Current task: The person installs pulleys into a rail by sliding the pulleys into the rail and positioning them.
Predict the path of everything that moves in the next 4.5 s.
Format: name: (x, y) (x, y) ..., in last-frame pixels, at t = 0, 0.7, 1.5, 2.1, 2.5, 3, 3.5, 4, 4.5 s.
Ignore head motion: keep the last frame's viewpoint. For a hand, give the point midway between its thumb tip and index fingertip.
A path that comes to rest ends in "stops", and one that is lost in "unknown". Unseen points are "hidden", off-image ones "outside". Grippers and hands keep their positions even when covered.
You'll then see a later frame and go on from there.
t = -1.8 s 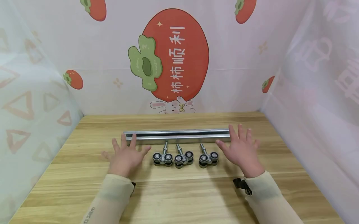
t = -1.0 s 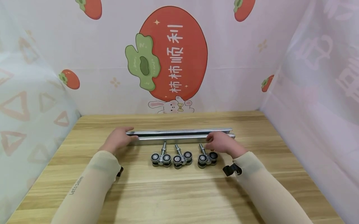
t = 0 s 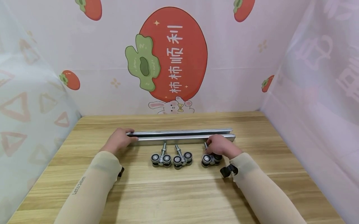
four-wheel metal pulley with bolt: (210, 157) (214, 157) (218, 153) (219, 151) (217, 149) (221, 148) (234, 145) (247, 143) (254, 140)
right hand: (204, 150) (210, 152) (214, 146) (215, 142) (217, 143) (221, 142) (234, 139) (248, 136) (255, 133)

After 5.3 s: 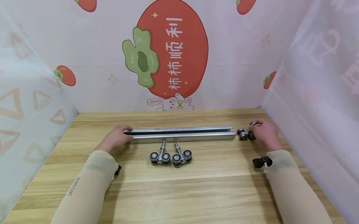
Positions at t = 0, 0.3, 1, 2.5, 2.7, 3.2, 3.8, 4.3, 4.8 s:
four-wheel metal pulley with bolt: (246, 133) (242, 133) (241, 132) (216, 130) (209, 129) (192, 130) (176, 130) (161, 129) (148, 130)
right hand: (248, 126) (244, 126) (240, 124) (213, 127) (206, 127) (188, 128) (172, 130) (157, 130) (145, 131)

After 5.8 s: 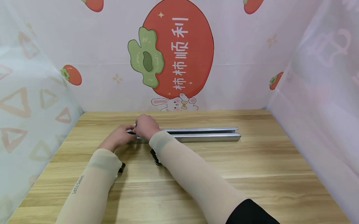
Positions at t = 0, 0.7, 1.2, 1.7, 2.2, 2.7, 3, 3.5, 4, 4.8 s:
right hand: (131, 131) (128, 131) (127, 131) (139, 121) (174, 115) (193, 128) (190, 138) (185, 142) (181, 144) (180, 147)

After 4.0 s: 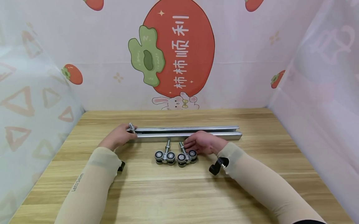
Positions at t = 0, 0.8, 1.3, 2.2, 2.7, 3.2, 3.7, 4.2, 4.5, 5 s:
four-wheel metal pulley with bolt: (187, 156) (188, 157) (190, 155) (190, 150) (190, 150) (196, 149) (206, 149) (216, 149) (224, 148) (239, 145)
right hand: (181, 143) (181, 146) (183, 142) (187, 139) (187, 145) (193, 145) (205, 144) (215, 143) (223, 142) (240, 139)

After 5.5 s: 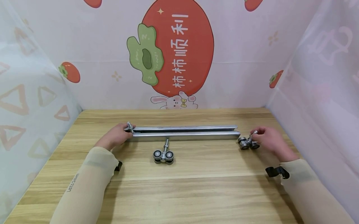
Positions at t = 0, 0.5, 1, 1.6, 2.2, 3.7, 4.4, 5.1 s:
four-wheel metal pulley with bolt: (248, 142) (263, 135) (265, 132) (250, 132) (244, 132) (221, 128) (200, 128) (188, 128)
right hand: (250, 136) (265, 129) (267, 125) (250, 125) (243, 125) (218, 125) (196, 126) (185, 127)

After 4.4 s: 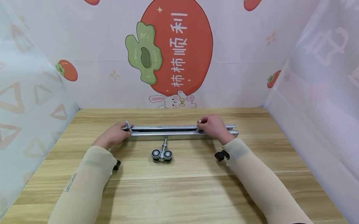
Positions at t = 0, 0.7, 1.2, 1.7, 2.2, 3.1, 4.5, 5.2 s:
four-wheel metal pulley with bolt: (199, 128) (187, 127) (181, 127) (178, 127) stops
right hand: (195, 126) (183, 127) (177, 127) (174, 127) (177, 120) (169, 141) (160, 140) (165, 144)

